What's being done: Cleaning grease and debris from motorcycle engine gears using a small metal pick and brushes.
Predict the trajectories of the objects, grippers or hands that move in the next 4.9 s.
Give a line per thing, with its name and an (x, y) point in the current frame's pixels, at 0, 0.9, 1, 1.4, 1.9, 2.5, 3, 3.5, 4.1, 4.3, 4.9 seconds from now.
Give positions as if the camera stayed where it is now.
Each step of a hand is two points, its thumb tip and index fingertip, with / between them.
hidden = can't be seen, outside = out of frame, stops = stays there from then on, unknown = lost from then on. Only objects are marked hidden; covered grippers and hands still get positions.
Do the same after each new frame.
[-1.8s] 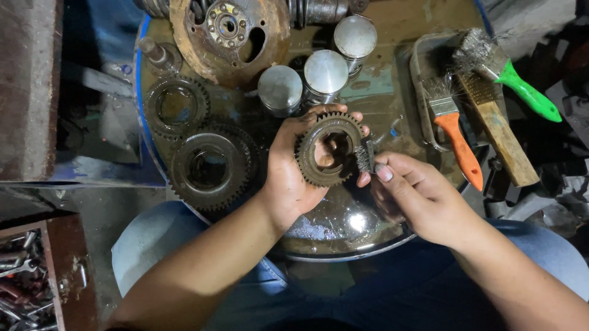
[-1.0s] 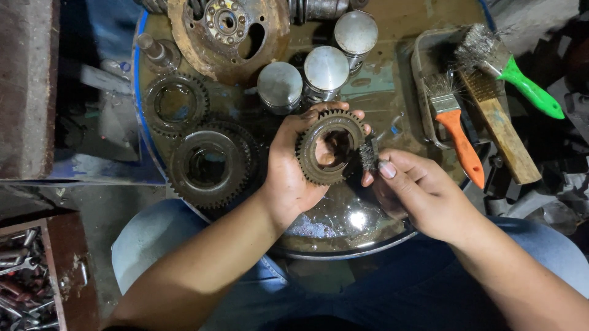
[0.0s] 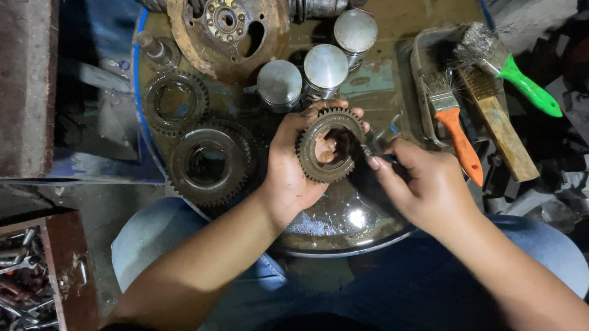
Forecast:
toothed metal gear: (331, 144) (329, 143) (326, 139) (327, 139) (326, 141) (322, 139) (326, 140) (325, 142) (326, 144) (326, 144) (319, 154)
small black wire brush: (365, 151) (345, 172) (366, 148) (366, 139) (343, 171) (359, 154) (362, 143) (357, 154) (337, 176) (365, 145) (334, 186)
left hand: (311, 114)/(344, 105) (304, 114)/(340, 104) (301, 113)/(337, 100) (302, 111)/(338, 97) (306, 117)/(337, 102) (299, 116)/(331, 98) (307, 119)/(334, 101) (308, 121)/(335, 103) (307, 123)/(335, 105) (305, 124)/(335, 105) (297, 133)/(327, 117)
right hand: (377, 164)/(400, 178) (353, 183)/(371, 186) (372, 159)/(392, 167) (380, 151)/(399, 162) (349, 183)/(357, 181) (362, 167)/(378, 176) (371, 155)/(389, 163) (365, 165)/(382, 174) (345, 186)/(361, 185) (376, 155)/(395, 165) (343, 196)/(364, 199)

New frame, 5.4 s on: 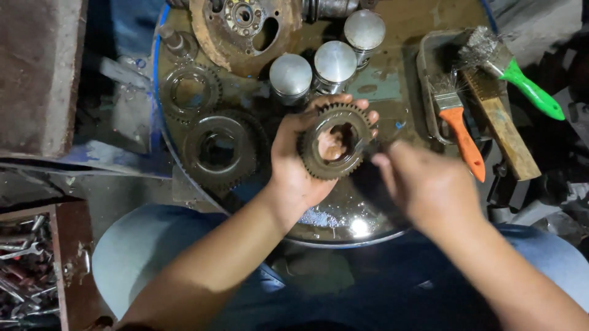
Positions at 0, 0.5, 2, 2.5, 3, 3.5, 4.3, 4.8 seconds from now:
toothed metal gear: (336, 140) (332, 140) (334, 144) (333, 144) (333, 146) (334, 146) (344, 152) (353, 160)
small black wire brush: (371, 151) (367, 153) (372, 144) (347, 170) (336, 182) (368, 152) (343, 178) (371, 147)
left hand: (312, 116)/(345, 101) (306, 116)/(340, 101) (313, 120)/(344, 107) (313, 121)/(342, 108) (314, 123)/(342, 111) (313, 123)/(344, 111) (327, 126)/(357, 120) (345, 132)/(372, 129)
right hand: (381, 159)/(401, 169) (377, 163)/(396, 175) (383, 156)/(405, 168) (357, 183)/(370, 189) (346, 191)/(365, 195) (374, 164)/(395, 172) (354, 186)/(371, 187) (382, 157)/(398, 166)

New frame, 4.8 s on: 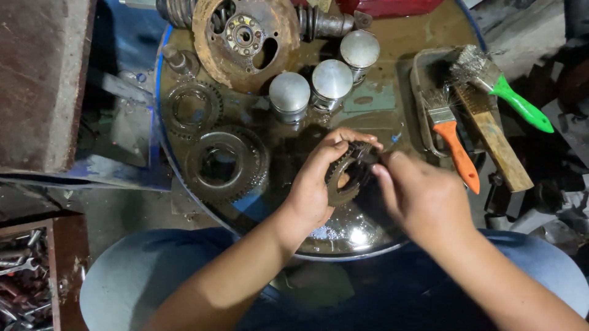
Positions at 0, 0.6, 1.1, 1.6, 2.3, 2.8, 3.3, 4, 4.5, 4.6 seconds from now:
small black wire brush: (368, 161) (356, 176) (369, 155) (364, 158) (360, 166) (366, 158) (361, 172) (372, 154) (369, 168) (356, 185)
right hand: (379, 170)/(395, 179) (361, 186)/(372, 194) (375, 169)/(384, 173) (371, 176)/(379, 178) (367, 180)/(377, 184) (373, 175)/(384, 178) (370, 184)/(379, 189) (383, 169)/(395, 173) (378, 182)/(384, 184) (364, 195)/(373, 199)

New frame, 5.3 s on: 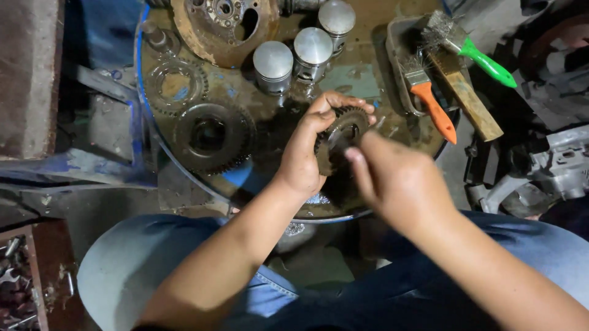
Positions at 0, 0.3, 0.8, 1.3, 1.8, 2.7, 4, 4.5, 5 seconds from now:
toothed metal gear: (343, 140) (337, 137) (339, 142) (334, 140) (340, 105) (332, 118) (326, 130) (331, 129) (333, 127)
small black wire brush: (344, 145) (352, 125) (336, 146) (361, 118) (350, 109) (334, 118) (345, 105) (331, 129) (310, 149)
left hand: (329, 114)/(356, 103) (322, 111)/(351, 100) (319, 117)/(355, 104) (314, 111)/(350, 97) (322, 77)/(359, 67) (308, 94)/(344, 82) (310, 106)/(333, 94) (312, 105)/(345, 98) (315, 104)/(348, 98)
right hand: (353, 157)/(365, 165) (366, 138)/(380, 144) (348, 162)/(360, 163) (374, 137)/(389, 147) (360, 123)/(380, 129) (342, 127)/(359, 125) (357, 114)/(378, 122) (342, 137)/(354, 132) (324, 159)/(346, 161)

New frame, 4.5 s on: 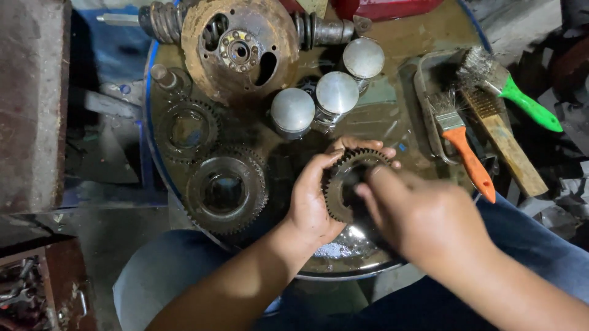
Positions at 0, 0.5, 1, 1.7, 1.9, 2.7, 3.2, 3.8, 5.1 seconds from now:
small black wire brush: (355, 180) (332, 203) (340, 197) (348, 185) (366, 169) (361, 172) (367, 160) (345, 186) (354, 179)
right hand: (367, 191)/(381, 184) (347, 215)/(372, 218) (354, 207)/(379, 208) (356, 197)/(379, 200) (373, 183)/(398, 185) (368, 184)/(390, 184) (379, 176)/(403, 180) (356, 197)/(378, 194) (365, 191)/(384, 192)

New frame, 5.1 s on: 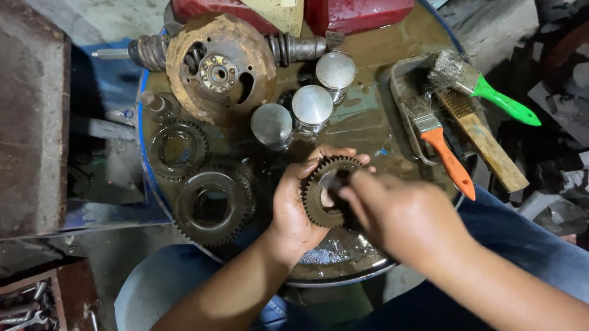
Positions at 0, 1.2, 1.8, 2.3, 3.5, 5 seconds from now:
small black wire brush: (335, 185) (343, 171) (324, 216) (339, 188) (342, 179) (361, 174)
right hand: (346, 196)/(365, 195) (355, 183)/(370, 174) (340, 223)/(356, 216) (348, 200)/(371, 198) (354, 191)/(377, 192) (369, 195)/(375, 181)

